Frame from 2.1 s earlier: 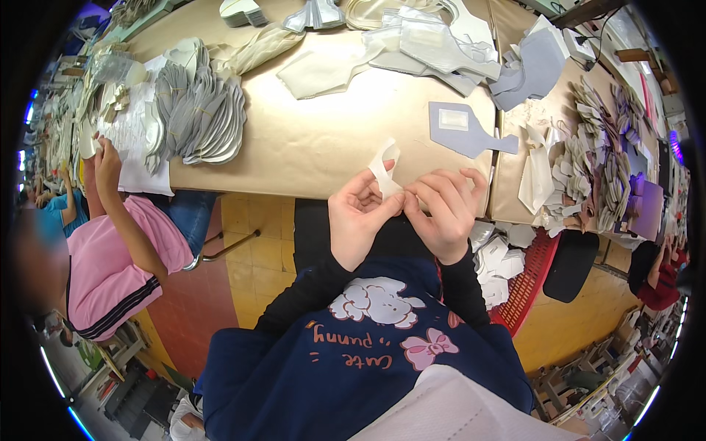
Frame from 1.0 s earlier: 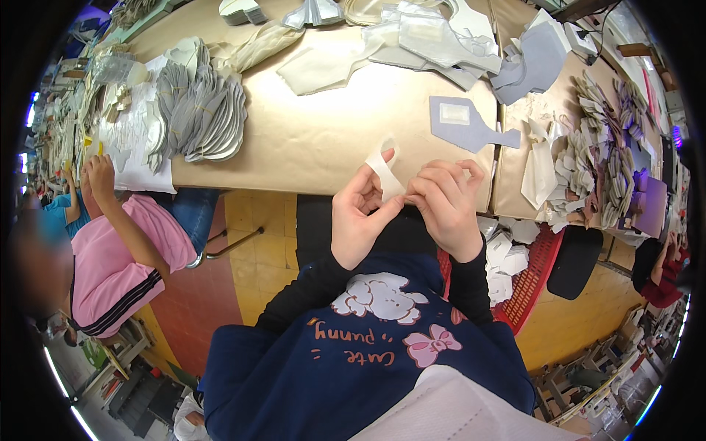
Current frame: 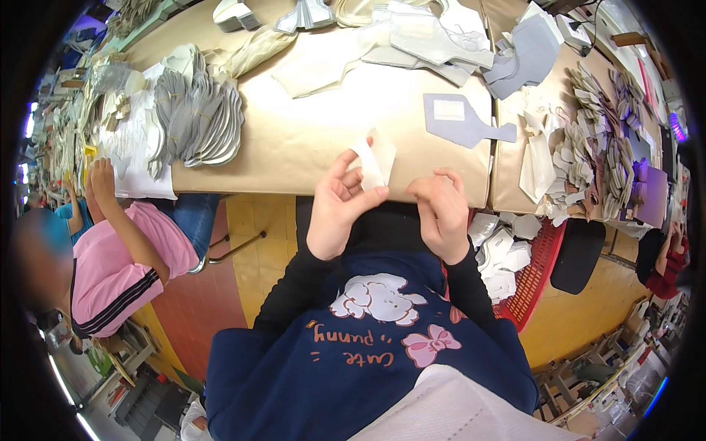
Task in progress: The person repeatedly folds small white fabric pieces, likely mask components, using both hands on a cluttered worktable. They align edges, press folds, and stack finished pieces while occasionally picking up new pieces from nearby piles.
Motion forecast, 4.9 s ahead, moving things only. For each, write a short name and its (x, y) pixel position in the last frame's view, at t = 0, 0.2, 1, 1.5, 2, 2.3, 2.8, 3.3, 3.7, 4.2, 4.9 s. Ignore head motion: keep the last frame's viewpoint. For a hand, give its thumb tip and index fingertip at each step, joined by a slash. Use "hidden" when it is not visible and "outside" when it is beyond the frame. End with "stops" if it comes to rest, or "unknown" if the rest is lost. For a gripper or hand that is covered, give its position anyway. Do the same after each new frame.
cream fabric lining piece: (376, 161) (394, 178) (424, 191) (494, 187) (513, 193) (518, 192) (508, 176) (516, 192) (527, 202) (498, 196) (433, 150)
gray paddle-shaped fabric piece: (461, 120) (461, 120) (461, 120) (467, 122) (440, 144) stops
left hand: (385, 191)/(367, 139) (418, 238)/(416, 184) (394, 181)/(397, 177) (441, 136)/(444, 104) (400, 151)/(376, 108) (431, 297)/(449, 278) (400, 158)/(391, 149) (408, 249)/(424, 252) (435, 261)/(459, 235) (413, 161)/(420, 144) (392, 145)/(391, 141)
right hand: (412, 200)/(408, 194) (407, 189)/(400, 162) (490, 189)/(487, 172) (499, 193)/(502, 172) (516, 200)/(524, 181) (521, 200)/(528, 182) (511, 180)/(521, 161) (520, 194)/(527, 180) (530, 199)/(538, 188) (501, 197)/(505, 178) (432, 148)/(425, 135)

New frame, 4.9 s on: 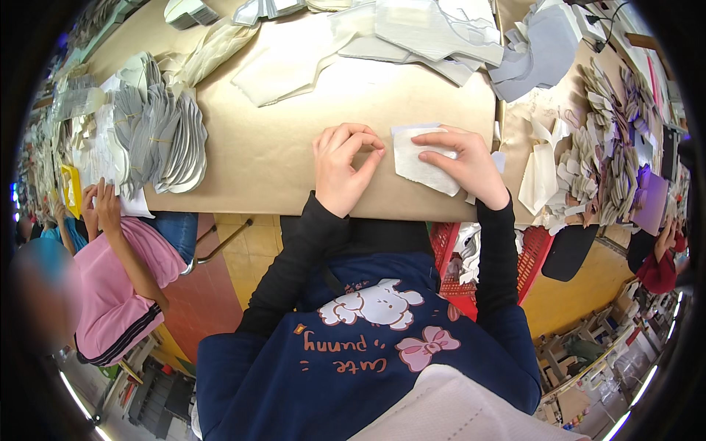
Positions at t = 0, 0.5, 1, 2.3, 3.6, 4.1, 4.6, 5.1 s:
left hand: (378, 152)/(376, 148) (375, 150)/(374, 148) (393, 161)/(394, 142) (396, 161)/(401, 142) (432, 179)/(452, 162) stops
right hand: (424, 155)/(416, 140) (424, 153)/(414, 139) (424, 152)/(414, 138) (462, 166)/(461, 139) (493, 180)/(504, 157) (479, 182)/(497, 155) (471, 184)/(497, 154) (457, 185)/(487, 144)

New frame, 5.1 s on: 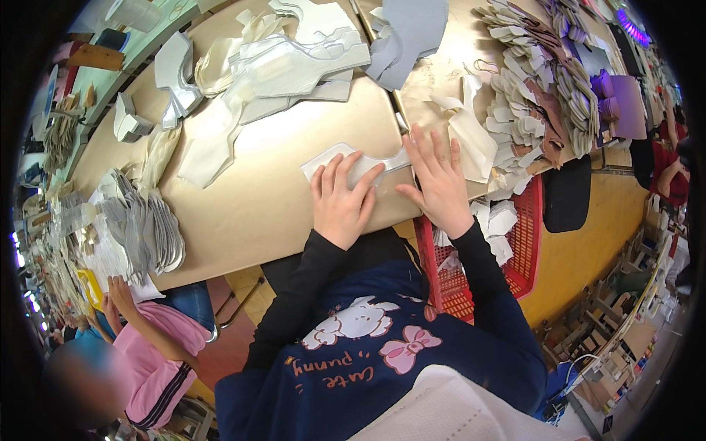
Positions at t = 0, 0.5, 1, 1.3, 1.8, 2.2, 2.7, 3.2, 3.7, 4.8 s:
cream fabric lining piece: (355, 165) (358, 169) (346, 171) (343, 165) (337, 170) (304, 127) (274, 85) hidden hidden hidden
gray paddle-shaped fabric piece: (355, 168) (355, 168) (355, 168) (355, 168) (348, 168) (317, 123) (286, 84) hidden hidden hidden
stack of lined gray fabric pieces: (296, 68) (296, 68) (296, 68) (296, 68) (296, 68) (296, 68) (286, 91) (288, 93) (289, 87) (348, 170)
left hand: (369, 188)/(378, 166) (355, 192)/(356, 166) (327, 187)/(339, 161) (313, 176)/(321, 155) (290, 169)/(293, 155) (278, 160)/(274, 144) (260, 160)/(259, 134) (251, 161)/(253, 137) (231, 168)/(232, 156) (328, 196)/(314, 160)
right hand: (395, 187)/(403, 138) (385, 200)/(381, 154) (367, 209)/(356, 162) (354, 218)/(336, 176) (348, 179)/(338, 142) (316, 129)/(295, 88) (285, 97)/(279, 48) (307, 108)/(311, 77) (294, 89)/(301, 52) (345, 190)/(330, 159)

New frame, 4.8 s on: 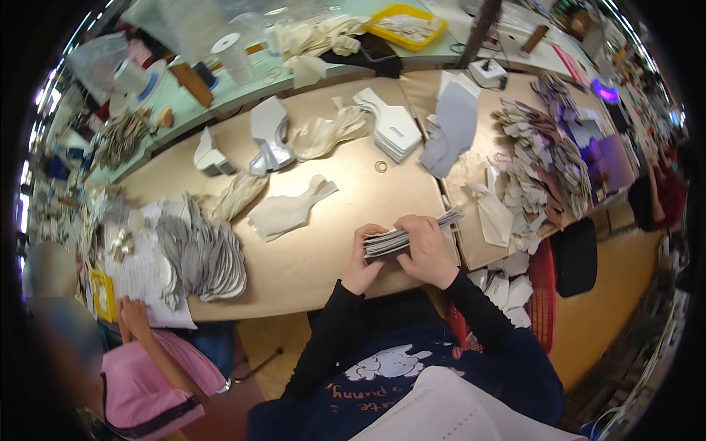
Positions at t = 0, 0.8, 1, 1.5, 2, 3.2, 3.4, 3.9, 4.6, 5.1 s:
stack of lined gray fabric pieces: (404, 237) (370, 206) (303, 140) (273, 124) (266, 127) stops
stack of gray and white paddle-shaped pieces: (393, 127) (393, 127) (393, 127) (393, 127) (393, 127) (366, 246) (374, 271) (383, 249) (372, 234) (372, 234)
flat stack of cream lining pieces: (287, 211) (287, 211) (287, 211) (287, 211) (287, 211) (287, 211) (287, 211) (287, 211) (287, 211) (305, 202)
left hand: (385, 259)/(378, 227) (347, 239)/(335, 220) (346, 238)/(340, 220) (344, 243)/(340, 225) (336, 244)/(333, 227) (369, 259)/(346, 237) (372, 271)/(365, 260) (387, 276)/(387, 241) (279, 219)/(249, 214) (285, 211)/(275, 196)
right hand: (403, 251)/(397, 223) (369, 203)/(367, 176) (306, 127)/(306, 112) (266, 103)/(285, 77) (430, 109)/(470, 96) (388, 234)/(381, 215) (385, 280)/(373, 249) (402, 238)/(392, 222) (408, 187)/(406, 176) (403, 196)/(400, 186)

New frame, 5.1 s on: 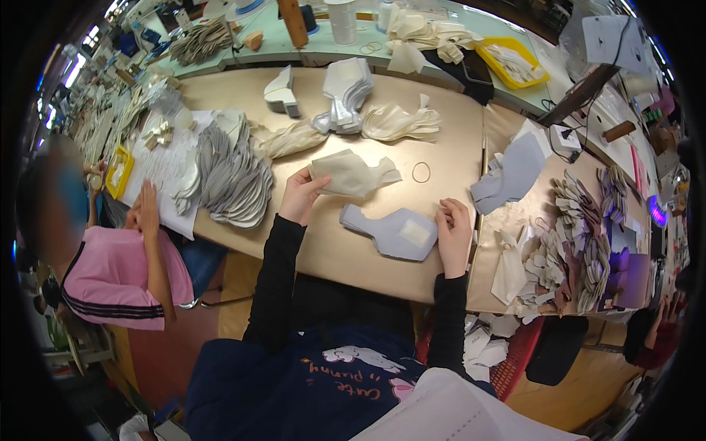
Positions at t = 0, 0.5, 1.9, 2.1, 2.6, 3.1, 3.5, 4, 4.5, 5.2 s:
flat stack of cream lining pieces: (351, 174) (472, 99) (472, 121) stops
crumpled bundle of cream lining pieces: (289, 139) (289, 139) (298, 143) (315, 156) (348, 156) (349, 161) (350, 159) (353, 156) (348, 159) (347, 160)
left hand: (330, 174)/(326, 156) (448, 99)/(444, 90) (292, 163)/(289, 148) (314, 168)/(314, 151) (352, 170)/(351, 152) (352, 169)/(348, 152) (354, 163)/(351, 157) (327, 137)/(320, 135) (369, 174)/(368, 166) (373, 171)/(373, 174)
right hand: (440, 213)/(442, 202) (441, 203)/(439, 200) (446, 203)/(445, 199) (448, 203)/(446, 199) (448, 203)/(446, 200) (446, 204)/(444, 200) (445, 204)/(444, 200) (443, 204)/(442, 200) (443, 204)/(442, 200) (384, 205)/(382, 189)

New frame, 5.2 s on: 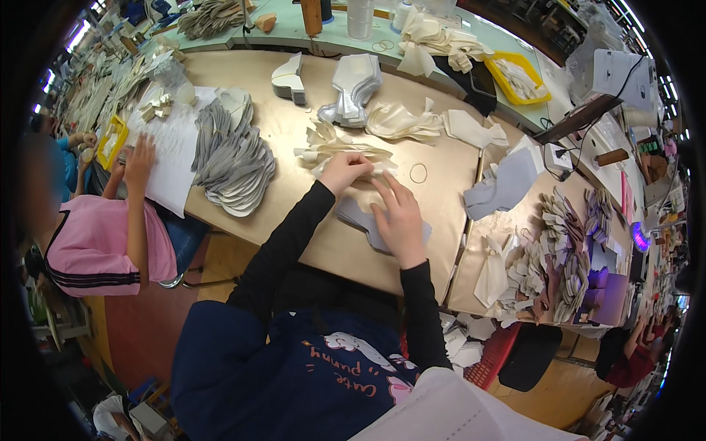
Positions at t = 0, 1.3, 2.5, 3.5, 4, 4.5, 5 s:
stack of gray and white paddle-shaped pieces: (370, 226) (393, 230) (415, 211) stops
cream fabric lining piece: (367, 190) (420, 274) (455, 276) (368, 262) stops
gray paddle-shaped fabric piece: hidden (395, 228) (411, 251) (394, 267) stops
left hand: (371, 167)/(371, 170) (369, 234)/(371, 215) (377, 252)/(383, 246) (337, 249)/(332, 234) (338, 246)/(333, 231) (343, 243)/(341, 234) (343, 241)/(343, 238)
right hand: (380, 201)/(380, 185) (417, 263)/(417, 247) (454, 278)/(452, 273) (356, 246)/(359, 257) stops

